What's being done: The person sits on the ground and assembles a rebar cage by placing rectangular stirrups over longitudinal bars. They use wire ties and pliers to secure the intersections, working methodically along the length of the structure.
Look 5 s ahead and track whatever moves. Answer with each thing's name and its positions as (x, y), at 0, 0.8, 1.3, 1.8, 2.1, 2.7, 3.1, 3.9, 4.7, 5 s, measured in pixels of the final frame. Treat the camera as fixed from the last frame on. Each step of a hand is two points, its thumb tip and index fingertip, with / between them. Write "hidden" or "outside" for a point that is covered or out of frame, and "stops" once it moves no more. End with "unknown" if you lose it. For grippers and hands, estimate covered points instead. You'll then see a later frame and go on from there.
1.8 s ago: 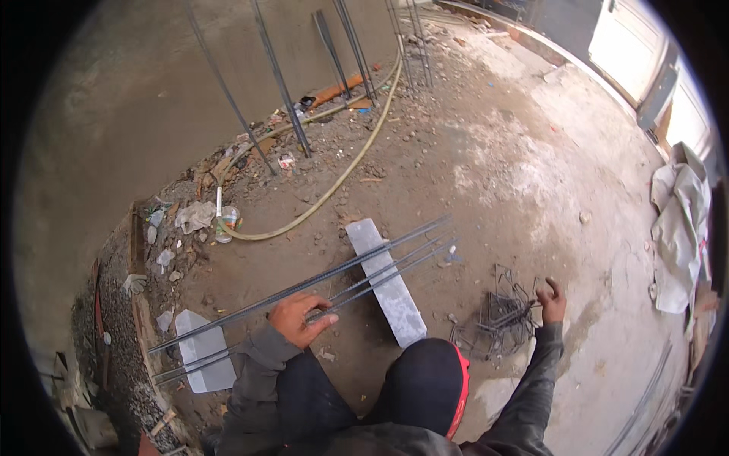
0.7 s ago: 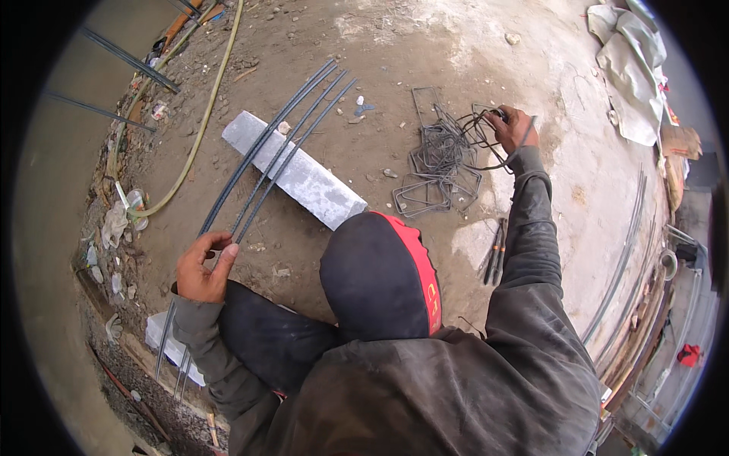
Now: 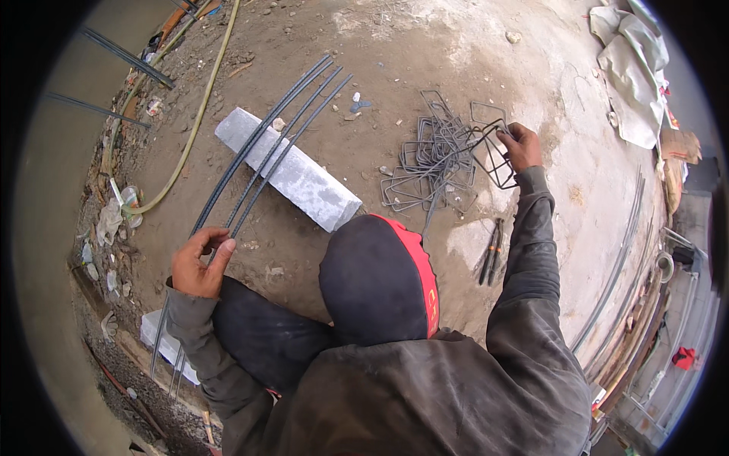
stack of rectangular steel stirrups: hidden hidden (473, 129) (495, 138) (486, 136) (645, 79) (243, 126) (168, 195) (170, 197) (183, 198)
rectangular steel stirrup: hidden hidden hidden hidden hidden hidden hidden hidden (181, 177) (194, 198)
pair of long steel rebars: (230, 230) (229, 229) (222, 237) (227, 226) (223, 229) (221, 227) (152, 360) stops
left hand: (229, 243)/(222, 234) (224, 242)/(219, 232) (216, 247)/(211, 238) (222, 239)/(217, 229) (220, 239)/(216, 230) (218, 236)/(215, 222) (216, 114)/(320, 94) (116, 212)/(197, 157) (116, 230)/(201, 147) (127, 208)/(211, 143)
right hand: (495, 136)/(502, 137) (478, 186)/(478, 182) (493, 140)/(498, 141) (515, 115)/(510, 125) (524, 100)/(514, 109) unknown

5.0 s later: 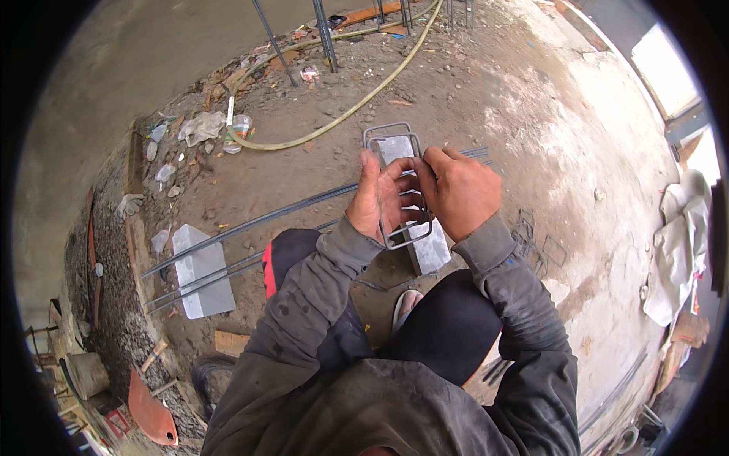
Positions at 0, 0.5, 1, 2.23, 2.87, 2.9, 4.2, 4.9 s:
stack of rectangular steel stirrups: (395, 182) (397, 185) (345, 175) (358, 180) (351, 177) (351, 176) (328, 177) (359, 176)
left hand: (351, 148)/(426, 164) (351, 145)/(428, 170) (329, 144)/(382, 161) (344, 152)/(391, 169) (332, 149)/(381, 161) (333, 149)/(383, 161) (313, 148)/(354, 160) (345, 147)/(382, 162)
right hand: (421, 163)/(436, 168) (451, 148)/(462, 152) (500, 281)/(512, 269) (539, 242)/(542, 243) (567, 256)/(571, 253) (574, 252)/(577, 247) (433, 191)/(438, 180) (577, 246)/(572, 248)

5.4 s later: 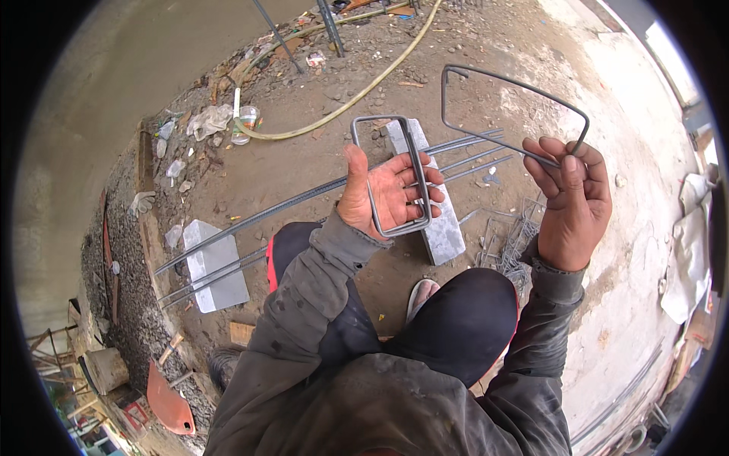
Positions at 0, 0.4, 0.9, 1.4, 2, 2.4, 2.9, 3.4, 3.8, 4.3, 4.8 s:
stack of rectangular steel stirrups: (390, 176) (368, 177) (393, 191) (320, 167) (358, 170) (376, 172) (334, 180) (419, 182) (370, 181) (356, 184) (335, 177)
rectangular steel stirrup: (515, 116) (492, 232) (388, 189) hidden hidden hidden hidden hidden hidden hidden hidden
rectangular steel stirrup: hidden hidden hidden hidden hidden hidden hidden (548, 198) (489, 151) (409, 119) (406, 180)
left hand: (334, 147)/(427, 159) (317, 137)/(408, 169) (381, 164)/(431, 181) (330, 157)/(345, 148) (349, 144)/(381, 154) (371, 146)/(399, 162) (325, 160)/(355, 163) (432, 175)/(442, 169) (346, 159)/(409, 157) (317, 153)/(395, 159) (336, 162)/(368, 147)
right hand: (569, 160)/(564, 147) (485, 155)/(475, 149) (412, 142)/(393, 122) (565, 225)/(567, 220) (544, 233)/(545, 232) (554, 268)/(553, 256) (555, 253)/(556, 257) (560, 191)/(556, 188) (519, 130)/(502, 127) (456, 160)/(449, 146) (431, 205)/(406, 187)

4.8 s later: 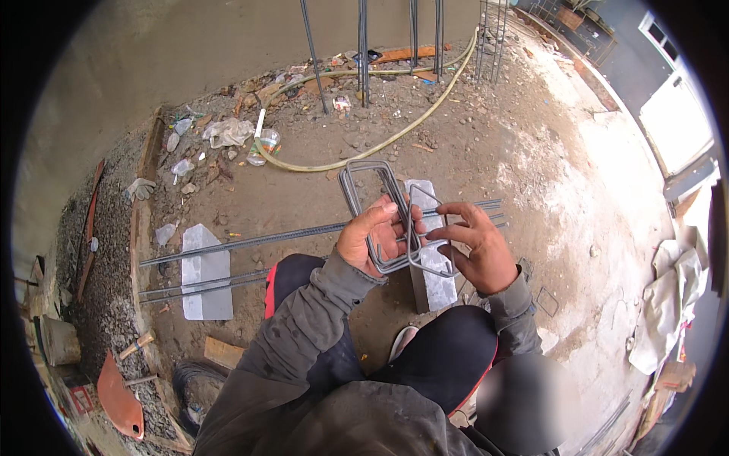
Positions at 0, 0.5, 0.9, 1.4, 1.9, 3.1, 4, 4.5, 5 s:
stack of rectangular steel stirrups: (377, 217) (392, 215) (401, 216) (385, 219) (374, 225) (410, 228) (419, 232) (402, 224) (431, 255)
rectangular steel stirrup: (547, 301) (547, 301) (547, 301) (547, 301) (547, 301) (516, 246) (432, 226) hidden hidden
left hand: (384, 204)/(408, 198) (422, 227)/(412, 200) (425, 225)/(415, 201) (385, 199)/(396, 208) (402, 222)/(390, 217) (427, 225)/(429, 215) (444, 234)/(438, 222) (421, 218)/(423, 220) (431, 218)/(440, 251)
right hand: (447, 254)/(432, 236) (421, 254)/(418, 245) (423, 248)/(421, 225) (436, 268)/(440, 225) (535, 310)/(542, 309) (524, 206)/(515, 206) (434, 198)/(436, 192) (418, 250)/(407, 231) (432, 263)/(419, 249)

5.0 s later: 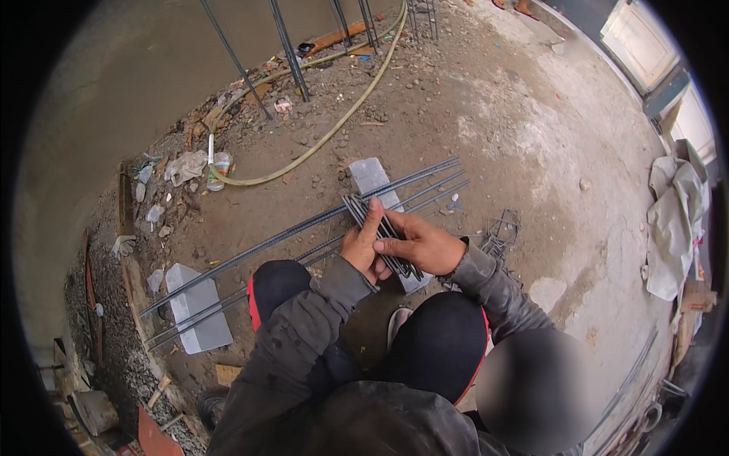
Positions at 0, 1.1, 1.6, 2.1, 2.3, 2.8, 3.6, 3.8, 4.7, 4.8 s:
stack of rectangular steel stirrups: (382, 237) (495, 181) (452, 178) (430, 193) (429, 191) (429, 191) (410, 190) (439, 196) (424, 210) (425, 208)
pair of long steel rebars: (296, 229) (296, 229) (296, 229) (296, 229) (305, 224) (308, 217) (278, 237) (294, 219) (350, 214) (351, 214)
pair of long steel rebars: (312, 255) (337, 239) (344, 253) (352, 245) (330, 257) (334, 256) (324, 267) stops
left hand: (367, 199)/(392, 230) (354, 238)/(335, 233) (360, 250)/(342, 250) (360, 240)/(339, 234) (330, 221)/(312, 214) (333, 204)/(326, 211) (344, 204)/(340, 201) (366, 193)/(365, 190) (352, 214)/(345, 213) (351, 213)/(344, 213)
right hand: (379, 247)/(365, 235) (488, 171)/(484, 174) (453, 167)/(452, 173) (436, 177)/(435, 180) (478, 183)/(485, 173) (459, 199)/(455, 205) (425, 199)/(438, 183) (438, 202)/(457, 187) (431, 204)/(434, 192) (436, 201)/(437, 193)

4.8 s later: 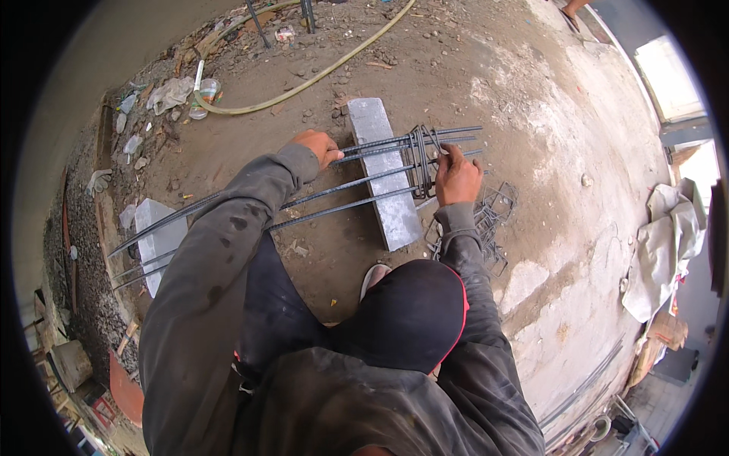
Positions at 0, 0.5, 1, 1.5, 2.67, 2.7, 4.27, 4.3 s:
stack of rectangular steel stirrups: (424, 162) (423, 160) (428, 161) (428, 160) (325, 185) stops
pair of long steel rebars: (339, 155) (287, 171) (287, 171) (279, 171) (283, 177) (283, 178) (279, 152) (278, 151)
pair of long steel rebars: (308, 207) (308, 207) (308, 207) (268, 222) (282, 222) (281, 223) (307, 194) (307, 194)
left hand: (341, 154)/(333, 153) (272, 119)/(275, 110) (215, 246)/(236, 226) (204, 209)/(245, 174) (213, 226)/(246, 201) (209, 234)/(239, 208) (175, 191)/(183, 196) (183, 183)/(190, 187)
right hand: (438, 158)/(440, 149) (427, 164)/(449, 152) (422, 161)/(443, 154) (426, 158)/(436, 158) (366, 161)/(367, 153) (366, 161)/(366, 151) (529, 177)/(574, 197) (555, 209)/(587, 233)

